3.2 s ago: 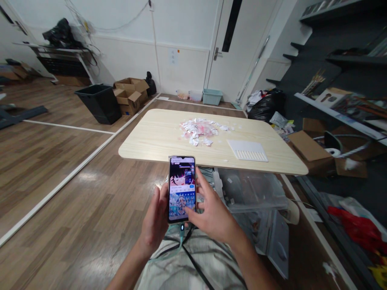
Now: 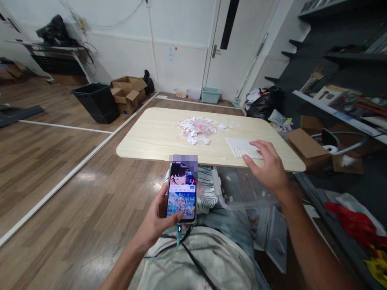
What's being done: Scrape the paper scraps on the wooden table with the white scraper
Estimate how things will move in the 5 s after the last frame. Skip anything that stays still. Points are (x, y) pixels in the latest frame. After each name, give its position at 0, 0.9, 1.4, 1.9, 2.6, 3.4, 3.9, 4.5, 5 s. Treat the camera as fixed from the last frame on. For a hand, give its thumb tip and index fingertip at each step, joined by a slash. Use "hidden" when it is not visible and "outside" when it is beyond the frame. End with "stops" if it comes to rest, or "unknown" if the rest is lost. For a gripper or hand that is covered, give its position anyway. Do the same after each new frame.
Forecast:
smartphone: (182, 192) (182, 193) (181, 193) (180, 193) (172, 191) (177, 192) (180, 193) (181, 198) (183, 199)
white slotted scraper: (244, 147) (248, 157) (251, 158) (252, 153) (253, 153) (252, 153) (252, 153) (251, 152) (249, 152)
left hand: (186, 209)/(176, 177) (187, 211)/(176, 179) (186, 210)/(176, 180) (182, 210)/(177, 182) (182, 188)/(173, 183) (188, 206)/(175, 182) (180, 211)/(175, 177) (181, 219)/(173, 181) (184, 220)/(175, 181)
right hand: (243, 154)/(244, 142) (252, 168)/(242, 155) (261, 167)/(245, 157) (260, 156)/(249, 151) stops

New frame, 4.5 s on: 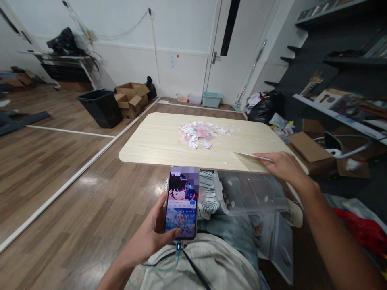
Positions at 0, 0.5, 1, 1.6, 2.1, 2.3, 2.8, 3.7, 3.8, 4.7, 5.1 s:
smartphone: (182, 203) (185, 203) (185, 205) (186, 204) (180, 205) (178, 203) (174, 202) (174, 216) (176, 218) (174, 249) (181, 229)
left hand: (182, 224)/(174, 186) (185, 226)/(176, 186) (182, 226)/(173, 186) (187, 220)/(179, 187) (190, 200)/(178, 195) (181, 198)/(175, 192) (170, 233)/(164, 187) (172, 224)/(170, 198) (173, 227)/(170, 199) (175, 252)/(181, 238) (178, 229)/(179, 222)

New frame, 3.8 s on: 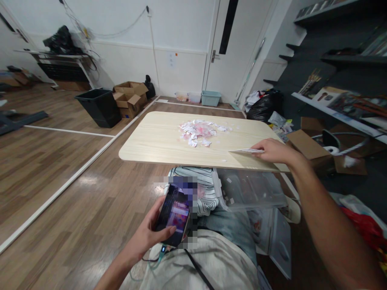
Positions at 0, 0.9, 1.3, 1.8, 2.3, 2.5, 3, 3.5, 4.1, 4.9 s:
smartphone: (177, 214) (174, 244) (181, 225) (180, 223) (180, 221) (180, 223) (179, 222) (180, 218) stops
white slotted scraper: (247, 151) (247, 150) (247, 150) (247, 150) (246, 150) (247, 150) (246, 150) (247, 150) (247, 150) (239, 146)
left hand: (173, 223)/(170, 196) (176, 247)/(182, 234) (178, 225)/(179, 219) unknown
right hand: (252, 156)/(253, 159) (253, 156)/(257, 159) (253, 156)/(257, 159) (252, 156)/(255, 158) (252, 156)/(257, 158) (253, 156)/(258, 157) (252, 156)/(257, 158) (251, 156)/(258, 158) (252, 157)/(258, 158) (243, 152)/(250, 150)

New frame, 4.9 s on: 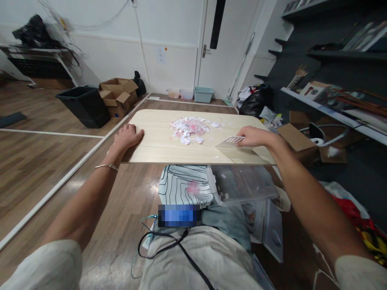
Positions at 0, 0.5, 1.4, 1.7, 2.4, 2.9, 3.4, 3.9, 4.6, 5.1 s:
white slotted scraper: (232, 142) (233, 140) (234, 146) (234, 151) (235, 150) (235, 158) (235, 161) (236, 168) (242, 176) (243, 173)
right hand: (236, 147)/(243, 145) (232, 147)/(235, 143) (238, 151)/(241, 149) (239, 157)/(246, 154) (245, 155)/(250, 158) (253, 163)/(245, 169) (247, 165)/(235, 167) (249, 171)/(234, 166) (258, 187)/(234, 170) (256, 175)/(245, 170)

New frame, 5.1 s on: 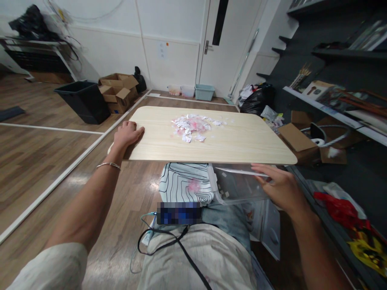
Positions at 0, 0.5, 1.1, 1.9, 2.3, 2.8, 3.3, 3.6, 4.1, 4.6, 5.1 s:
white slotted scraper: (244, 172) (249, 152) (230, 144) (230, 144) (224, 145) (230, 148) (224, 146) (221, 149) (206, 145) (199, 146) (201, 144)
right hand: (257, 174)/(246, 169) (250, 149)/(257, 160) (230, 141)/(246, 151) (233, 145)/(236, 147) (229, 145)/(233, 148) (232, 150)/(235, 150) (226, 149)/(230, 150) (222, 153)/(223, 151) (208, 151)/(211, 151) (203, 153)/(205, 151) (206, 148)/(211, 155)

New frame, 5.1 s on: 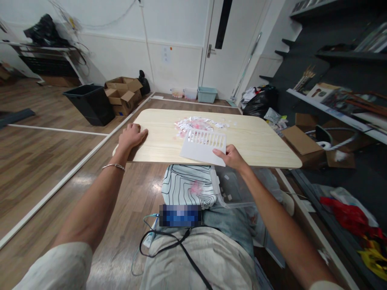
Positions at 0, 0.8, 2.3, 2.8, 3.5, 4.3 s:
white slotted scraper: (204, 147) (206, 144) (241, 143) (238, 141) (243, 146) (242, 155)
right hand: (209, 151)/(214, 158) (212, 148)/(212, 151) (247, 142)/(250, 143) (243, 142)/(246, 145) (248, 147)/(247, 146) (246, 147)/(251, 149)

